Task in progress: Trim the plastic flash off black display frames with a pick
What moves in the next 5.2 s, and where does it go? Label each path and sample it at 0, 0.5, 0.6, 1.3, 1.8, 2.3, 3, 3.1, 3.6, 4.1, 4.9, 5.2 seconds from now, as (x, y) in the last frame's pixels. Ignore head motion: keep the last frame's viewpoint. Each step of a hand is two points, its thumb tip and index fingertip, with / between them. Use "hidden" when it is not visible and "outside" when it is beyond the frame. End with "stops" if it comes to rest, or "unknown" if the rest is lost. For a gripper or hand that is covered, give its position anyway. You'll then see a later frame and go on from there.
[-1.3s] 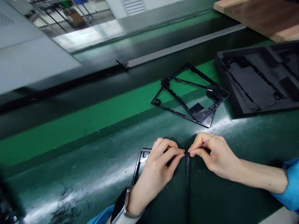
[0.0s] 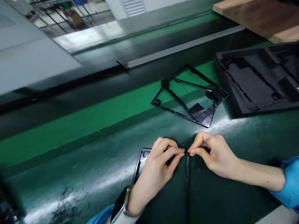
black plastic display frame: (162, 187) (162, 187) (161, 187) (162, 187) (156, 192) (149, 206) (156, 212) (156, 212) (159, 208) (158, 209) (156, 220) (156, 218)
pink-handled metal pick: (203, 143) (203, 144) (202, 144) (203, 144) (206, 140) (189, 177) (188, 183) (188, 183) (192, 174) (194, 172) (195, 183) (197, 182)
left hand: (180, 152)/(185, 153) (181, 152)/(185, 153) (181, 152)/(185, 153) (180, 152)/(185, 153) (171, 147)/(174, 147) (168, 157)/(170, 164) (169, 161)/(172, 172) (171, 163)/(173, 173) (167, 165)/(170, 176) (172, 166)/(180, 168) (170, 180)/(186, 174) (168, 182)/(183, 172)
right hand: (194, 148)/(193, 155) (194, 148)/(194, 156) (193, 148)/(194, 156) (194, 148)/(195, 156) (202, 141)/(191, 146) (177, 168)/(181, 181) (178, 175)/(185, 188) (178, 175)/(185, 187) (180, 168)/(176, 176) (185, 167)/(170, 163) (189, 177)/(171, 168) (188, 177)/(173, 178)

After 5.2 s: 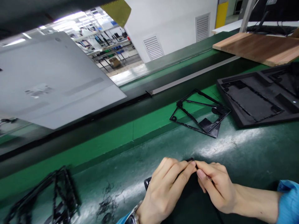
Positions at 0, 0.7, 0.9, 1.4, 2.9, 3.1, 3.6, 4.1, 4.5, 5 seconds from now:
pink-handled metal pick: (206, 177) (208, 182) (209, 182) (209, 182) (212, 189) (212, 192) (212, 191) (211, 192) (211, 189) (210, 186)
left hand: (186, 174)/(196, 166) (184, 185)/(196, 171) (186, 180)/(196, 170) (187, 183)/(196, 170) (185, 186)/(196, 173) (186, 194)/(198, 177) (186, 192)/(198, 176) (188, 188)/(201, 178) (185, 187)/(197, 175) (188, 193)/(198, 178)
right hand: (200, 174)/(189, 173) (200, 179)/(194, 182) (200, 179)/(196, 185) (201, 178)/(194, 182) (202, 183)/(196, 189) (203, 184)/(197, 194) (203, 184)/(197, 192) (204, 185)/(196, 190) (204, 183)/(197, 190) (202, 181)/(197, 188)

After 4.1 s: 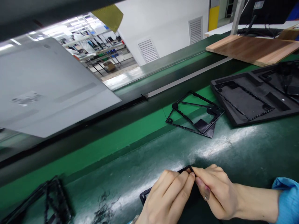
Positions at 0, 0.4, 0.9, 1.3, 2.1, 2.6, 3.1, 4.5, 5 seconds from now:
black plastic display frame: (177, 203) (177, 202) (177, 201) (177, 202) (175, 205) (179, 201) (180, 198) (179, 194) (179, 195)
pink-handled metal pick: (207, 192) (207, 189) (206, 186) (206, 186) (203, 186) (204, 170) (206, 148) (202, 154) (202, 154)
left hand: (184, 189)/(196, 179) (181, 188)/(193, 176) (184, 195)/(194, 178) (185, 172)/(189, 173) (182, 172)/(187, 182) (180, 164)/(181, 160) (188, 165)/(190, 156) (187, 160)/(190, 161) (187, 160)/(190, 161)
right hand: (200, 186)/(192, 191) (200, 183)/(193, 191) (199, 182)/(193, 189) (199, 181)/(191, 188) (196, 182)/(184, 183) (195, 168)/(185, 171) (201, 144)/(196, 157) (196, 157)/(195, 164) (196, 158)/(195, 164)

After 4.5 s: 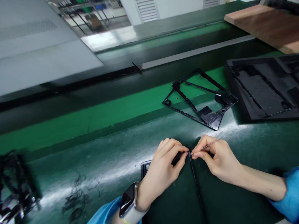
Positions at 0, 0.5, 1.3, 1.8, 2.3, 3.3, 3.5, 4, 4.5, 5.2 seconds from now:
black plastic display frame: (172, 190) (172, 191) (166, 190) (173, 192) (172, 193) (173, 196) stops
pink-handled metal pick: (204, 148) (204, 148) (210, 150) (196, 171) (193, 176) (198, 178) (197, 179) (197, 181) (200, 185) (199, 185)
left hand: (184, 152)/(188, 153) (185, 152)/(188, 153) (175, 147)/(180, 147) (176, 151)/(181, 152) (178, 156)/(182, 160) (177, 157)/(181, 162) (181, 159)/(185, 161) (186, 169)/(191, 170) (179, 168)/(189, 166) (178, 163)/(186, 166)
right hand: (197, 150)/(194, 159) (197, 151)/(195, 159) (205, 153)/(198, 162) (191, 173)/(203, 179) (191, 178)/(202, 182) (193, 174)/(206, 180) (193, 175)/(205, 180) (195, 176)/(205, 183) stops

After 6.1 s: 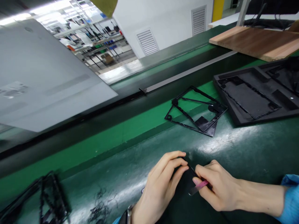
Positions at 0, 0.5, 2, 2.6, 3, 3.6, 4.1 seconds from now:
pink-handled metal pick: (200, 185) (199, 189) (200, 186) (199, 178) (198, 180) (201, 178) (200, 183)
left hand: (181, 167)/(185, 166) (181, 168)/(187, 172) (184, 171)/(188, 176) (183, 168)/(185, 176) (183, 170)/(187, 179) (187, 168)/(186, 159) (185, 170)/(189, 171)
right hand: (198, 181)/(207, 185) (198, 184)/(205, 187) (197, 182)/(205, 186) (193, 177)/(203, 185) (195, 179)/(203, 186) (197, 175)/(206, 181) (196, 178)/(203, 185)

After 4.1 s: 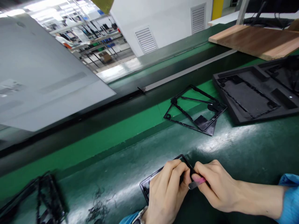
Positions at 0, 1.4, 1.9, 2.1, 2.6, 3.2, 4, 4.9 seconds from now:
pink-handled metal pick: (199, 182) (207, 146) (201, 152) stops
left hand: (183, 169)/(188, 170) (176, 156)/(176, 152) (181, 156)/(185, 156) stops
right hand: (195, 178)/(202, 184) (199, 143)/(197, 157) (194, 158)/(192, 162) (194, 158)/(193, 164) stops

